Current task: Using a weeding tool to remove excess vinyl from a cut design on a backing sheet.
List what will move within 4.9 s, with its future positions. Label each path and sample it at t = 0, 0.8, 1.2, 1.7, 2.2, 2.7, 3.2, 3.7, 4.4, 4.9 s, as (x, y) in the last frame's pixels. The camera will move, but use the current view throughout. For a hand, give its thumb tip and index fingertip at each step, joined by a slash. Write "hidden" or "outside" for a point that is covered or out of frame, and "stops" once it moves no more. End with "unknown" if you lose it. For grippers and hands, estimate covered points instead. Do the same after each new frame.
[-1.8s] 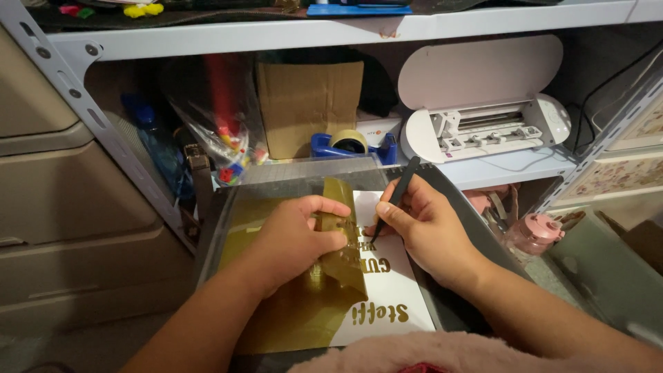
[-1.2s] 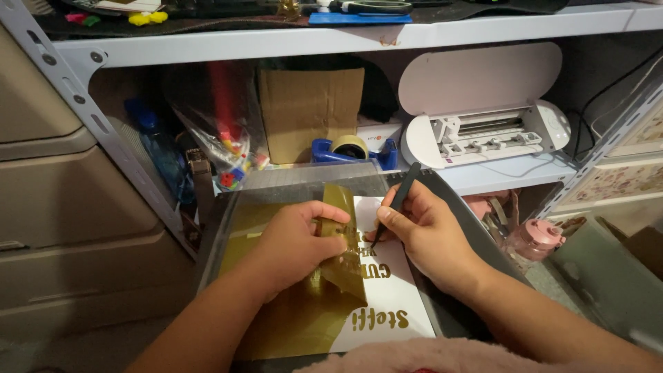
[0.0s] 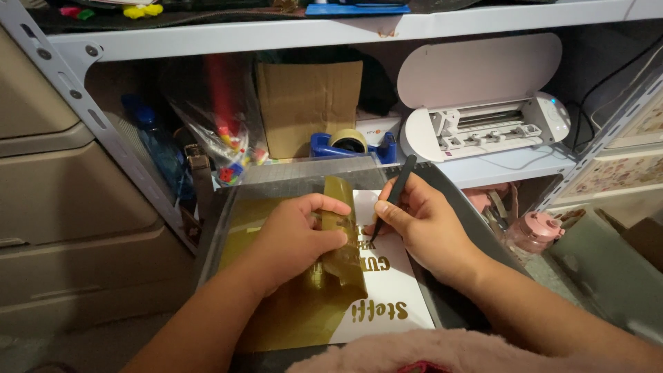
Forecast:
black weeding tweezers: (395, 194) (394, 194) (395, 193) (396, 194) (395, 194) (394, 193) (395, 194) (396, 193) (398, 192) (399, 174)
left hand: (339, 240)/(346, 215) (345, 242)/(349, 217) (346, 241)/(352, 217) (344, 242)/(350, 218) (346, 242)/(350, 216) (345, 242)/(349, 215) (346, 243)/(352, 217) (342, 239)/(348, 216) (357, 238)/(351, 217) (344, 213)/(346, 207)
right hand: (374, 205)/(373, 203) (371, 204)/(372, 203) (370, 206)/(370, 205) (374, 204)/(375, 202) (372, 204)/(373, 203) (373, 206)/(372, 204) (375, 204)/(375, 203) (376, 204)/(376, 202) (377, 201)/(376, 199) (379, 175)/(381, 176)

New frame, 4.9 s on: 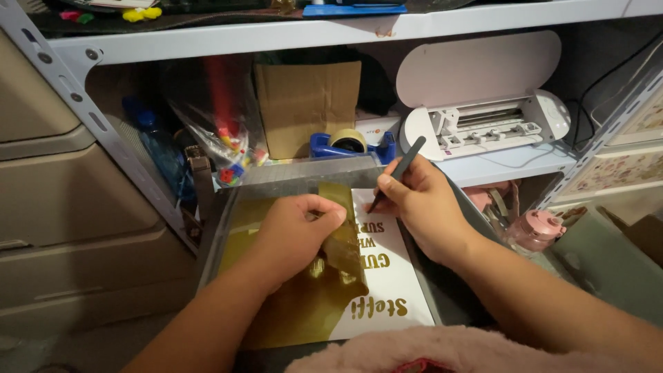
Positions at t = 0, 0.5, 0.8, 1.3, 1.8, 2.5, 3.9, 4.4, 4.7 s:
left hand: (343, 213)/(345, 207) (336, 212)/(340, 209) (334, 215)/(340, 216) (329, 221)/(335, 222) (332, 226)/(333, 222) (331, 232)/(331, 221) (332, 234)/(332, 223) (326, 236)/(332, 221) (320, 236)/(333, 220)
right hand: (378, 175)/(380, 176) (373, 181)/(375, 183) (375, 180)/(376, 183) (373, 180)/(375, 183) (374, 182)/(376, 184) (373, 181)/(376, 184) (373, 181)/(375, 184) (374, 183)/(374, 185) (371, 186)/(371, 187)

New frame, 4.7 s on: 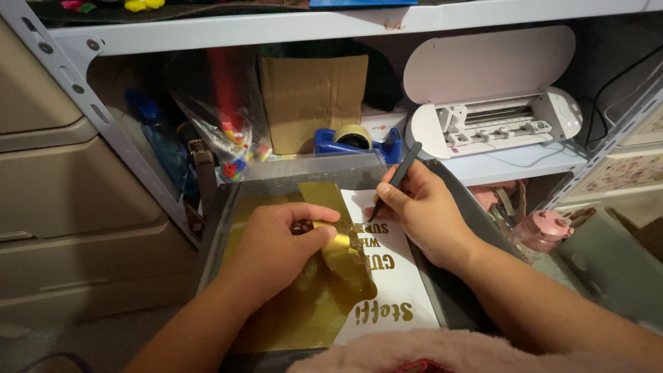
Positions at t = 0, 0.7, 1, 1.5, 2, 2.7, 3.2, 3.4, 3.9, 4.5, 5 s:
right hand: (377, 184)/(377, 185) (376, 183)/(377, 183) (376, 186)/(376, 184) (377, 185)/(377, 184) (378, 182)/(378, 184) (377, 184)/(378, 184) (376, 183)/(376, 184) (379, 181)/(378, 182) (376, 182)/(377, 183) (378, 181)/(378, 183) (386, 174)/(391, 177)

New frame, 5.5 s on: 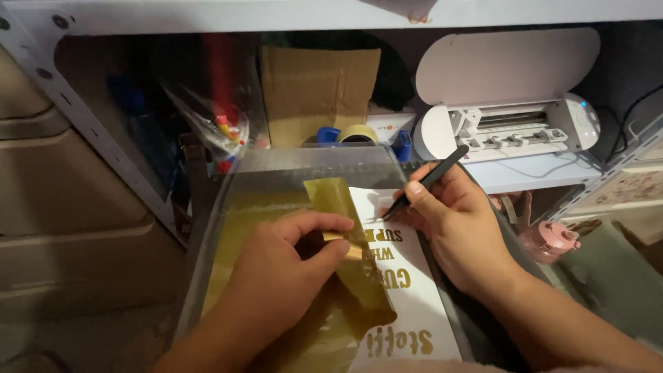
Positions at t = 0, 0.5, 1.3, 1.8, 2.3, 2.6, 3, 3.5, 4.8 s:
black weeding tweezers: (426, 182) (416, 189) (415, 191) stops
left hand: (341, 244)/(353, 230) (335, 248)/(349, 235) (334, 250)/(349, 239) (336, 249)/(349, 238) (335, 249)/(350, 237) (336, 250)/(349, 237) (335, 250)/(350, 239) (337, 251)/(351, 238) (343, 254)/(348, 244)
right hand: (411, 185)/(413, 186) (399, 194)/(402, 191) (400, 195)/(404, 195) (399, 197)/(402, 194) (399, 196)/(403, 194) (399, 196)/(402, 196) (400, 195)/(401, 196) (400, 197)/(403, 198) (395, 200)/(400, 200)

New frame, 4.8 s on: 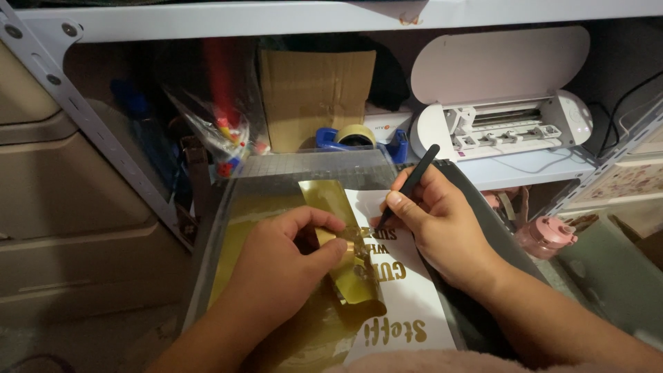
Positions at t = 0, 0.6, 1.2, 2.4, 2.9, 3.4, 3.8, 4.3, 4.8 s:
left hand: (339, 247)/(344, 237) (345, 246)/(351, 228) (346, 245)/(344, 207) (330, 227)/(340, 214) stops

